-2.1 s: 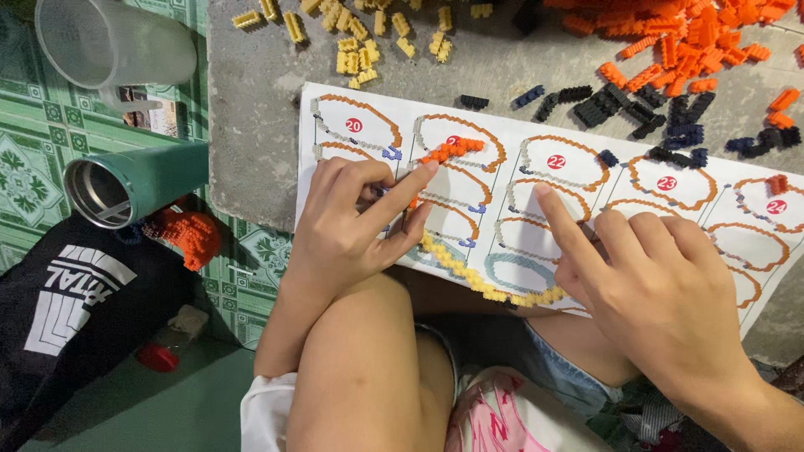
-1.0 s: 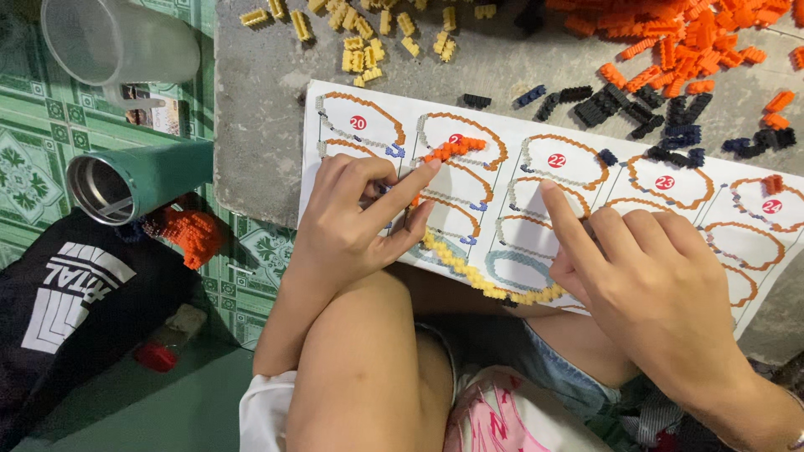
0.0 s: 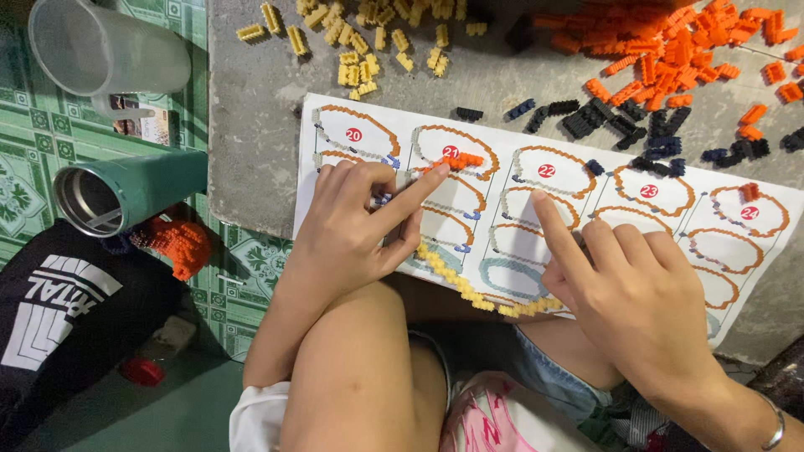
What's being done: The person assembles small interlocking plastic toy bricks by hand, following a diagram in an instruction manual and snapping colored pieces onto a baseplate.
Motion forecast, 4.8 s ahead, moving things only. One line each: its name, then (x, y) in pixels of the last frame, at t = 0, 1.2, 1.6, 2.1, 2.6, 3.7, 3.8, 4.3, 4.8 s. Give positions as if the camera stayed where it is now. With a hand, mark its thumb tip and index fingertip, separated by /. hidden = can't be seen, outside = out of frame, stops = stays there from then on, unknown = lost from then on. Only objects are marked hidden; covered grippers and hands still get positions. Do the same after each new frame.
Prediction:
curved yellow and orange brick assembly: (460, 284) (461, 284) (460, 285) (454, 288) (443, 287) (434, 288) (431, 288) (426, 290) (418, 292)
small orange brick: (470, 159) (470, 159) (470, 159) (463, 161) (469, 161) (491, 121) stops
left hand: (410, 204)/(440, 172) (409, 202)/(438, 173) (406, 206)/(442, 172) (409, 207)/(438, 174) (407, 207)/(435, 171) (400, 205)/(422, 173) (398, 205)/(421, 175) (409, 204)/(416, 175) (403, 213)/(410, 183)
right hand: (567, 244)/(539, 196) (565, 238)/(540, 200) (556, 251)/(543, 201) (476, 175)/(483, 156) (479, 159)/(484, 151) (452, 166)/(458, 161) (466, 163)/(465, 154) (461, 165)/(465, 139) (447, 171)/(448, 159)

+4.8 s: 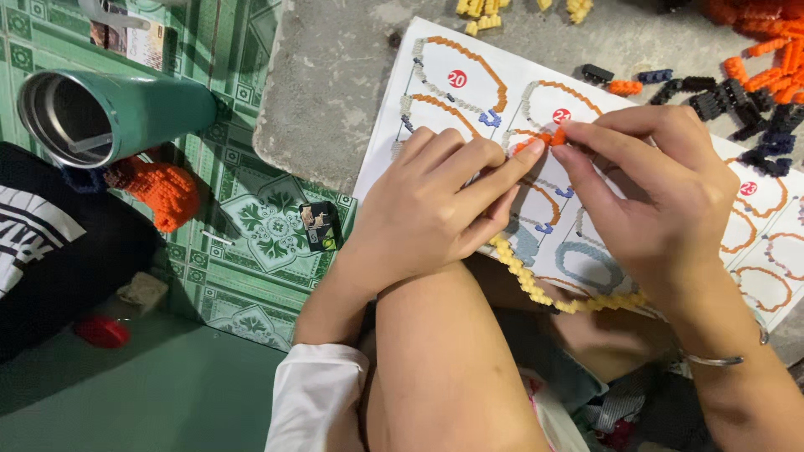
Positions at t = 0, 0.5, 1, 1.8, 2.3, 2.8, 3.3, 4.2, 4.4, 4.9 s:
curved yellow and orange brick assembly: (523, 274) (515, 275) (516, 275) (520, 277) (527, 274) (528, 266) (536, 263) (560, 257) stops
small orange brick: (558, 136) (550, 140) (551, 140) (548, 138) (542, 138) (556, 137) (559, 134) (572, 128) stops
left hand: (508, 183)/(539, 147) (505, 183)/(530, 146) (504, 183)/(531, 147) (511, 190)/(535, 149) (504, 190)/(544, 145) (518, 189)/(541, 149) (519, 184)/(539, 133) (538, 189)/(535, 128) stops
right hand: (561, 141)/(571, 127) (554, 142)/(565, 129) (552, 143)/(567, 131) (548, 146)/(560, 135) (549, 143)/(596, 142) (589, 112)/(586, 108) (590, 126)/(584, 125) (670, 259)/(655, 240) (629, 231)/(621, 204) (624, 230)/(627, 183)

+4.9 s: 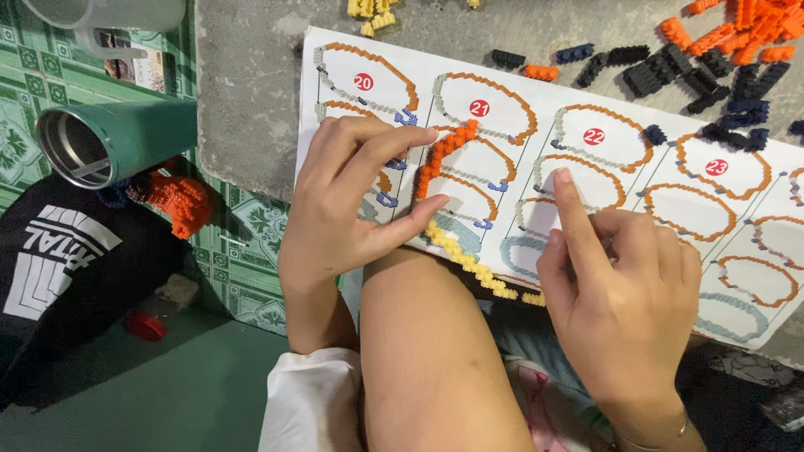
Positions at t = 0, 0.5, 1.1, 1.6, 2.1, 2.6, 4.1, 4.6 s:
left hand: (447, 190)/(429, 136) (447, 188)/(429, 135) (447, 188)/(429, 136) (448, 191)/(430, 135) (445, 191)/(427, 136) (443, 195)/(425, 138) (448, 179)/(456, 137) (430, 171)/(455, 132)

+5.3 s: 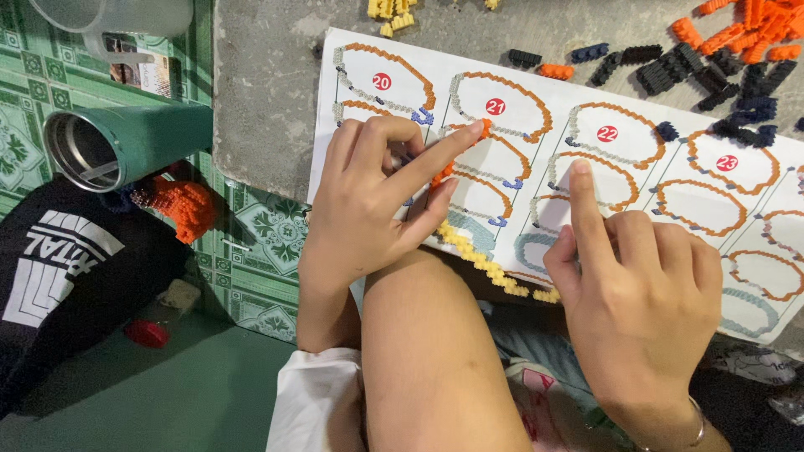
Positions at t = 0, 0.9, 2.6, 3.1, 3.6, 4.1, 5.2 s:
curved yellow and orange brick assembly: (479, 259) (477, 258) (481, 265) (482, 265) (473, 268) (468, 269) (465, 269)
small orange brick: (485, 128) (483, 128) (486, 134) (485, 134) (477, 139) (471, 140) hidden
small orange brick: hidden hidden hidden hidden hidden (519, 169) (479, 136)
left hand: (446, 173)/(472, 126) (446, 173)/(472, 128) (449, 173)/(474, 134) (452, 173)/(474, 133) (448, 173)/(468, 137) stops

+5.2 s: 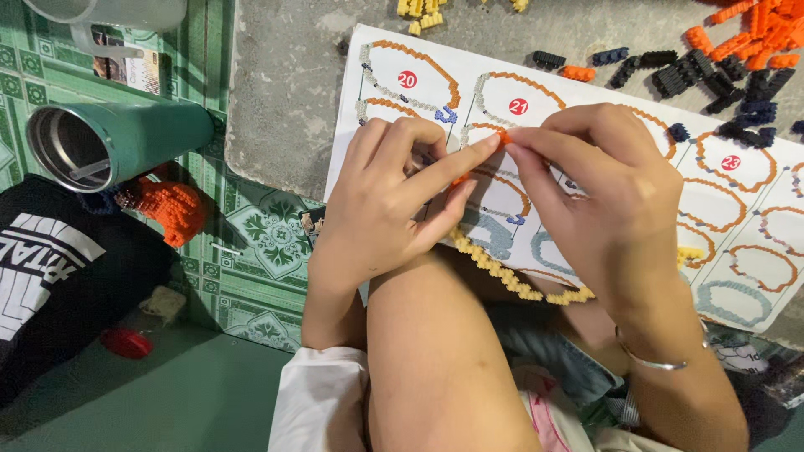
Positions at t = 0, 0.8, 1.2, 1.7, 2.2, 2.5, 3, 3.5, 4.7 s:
curved yellow and orange brick assembly: (492, 267) (504, 264) (502, 265) (514, 264) (508, 264) (507, 263) (505, 264) (504, 265) (510, 265)
small orange brick: (505, 137) (520, 139) (526, 137) (524, 137) stops
right hand: (516, 139)/(517, 132) (757, 250)/(730, 232) (701, 245)/(705, 245) (756, 286)/(743, 277) (753, 296)/(759, 290) (748, 291)/(743, 275) (751, 292)/(756, 285) (752, 278)/(758, 282) (729, 260)/(742, 268)

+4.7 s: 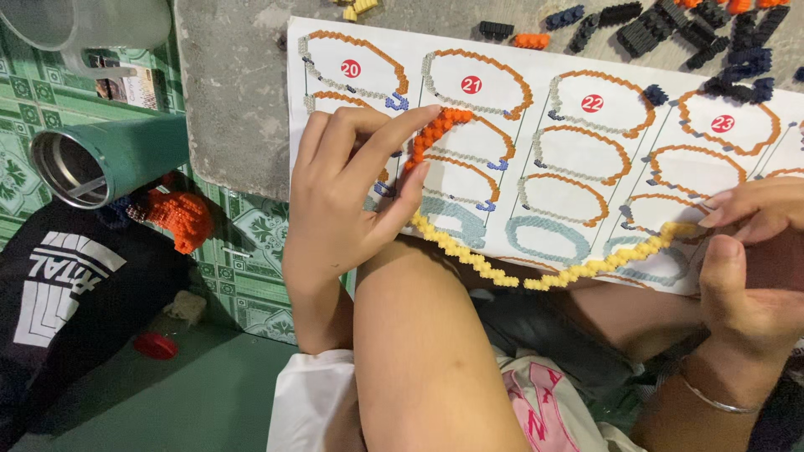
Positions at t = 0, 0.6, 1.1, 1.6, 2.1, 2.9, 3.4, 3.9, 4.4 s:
curved yellow and orange brick assembly: (465, 255) (463, 253) (463, 253) (462, 254) (455, 253) (442, 257) (441, 261) (440, 249) (412, 220)
small orange brick: hidden hidden hidden hidden hidden (443, 130) (463, 125) (629, 211) (569, 280)
small orange brick: (462, 116) (463, 114) (465, 114) (463, 115) (462, 115) (453, 125) (475, 119) (642, 205) (587, 279)
left hand: (421, 156)/(427, 110) (423, 157)/(428, 110) (422, 156)/(427, 111) (423, 156)/(428, 110) (423, 159)/(412, 124) (413, 151)/(426, 127) (434, 165)/(429, 128) (410, 141)/(403, 100) (548, 297)/(596, 248)
right hand: (726, 234)/(745, 242) (735, 222)/(751, 252) (715, 227)/(732, 235) (726, 221)/(745, 252) (467, 118)/(463, 93) (463, 116)/(467, 112) (482, 115)/(483, 106) (649, 221)/(672, 205) (595, 298)/(617, 274)

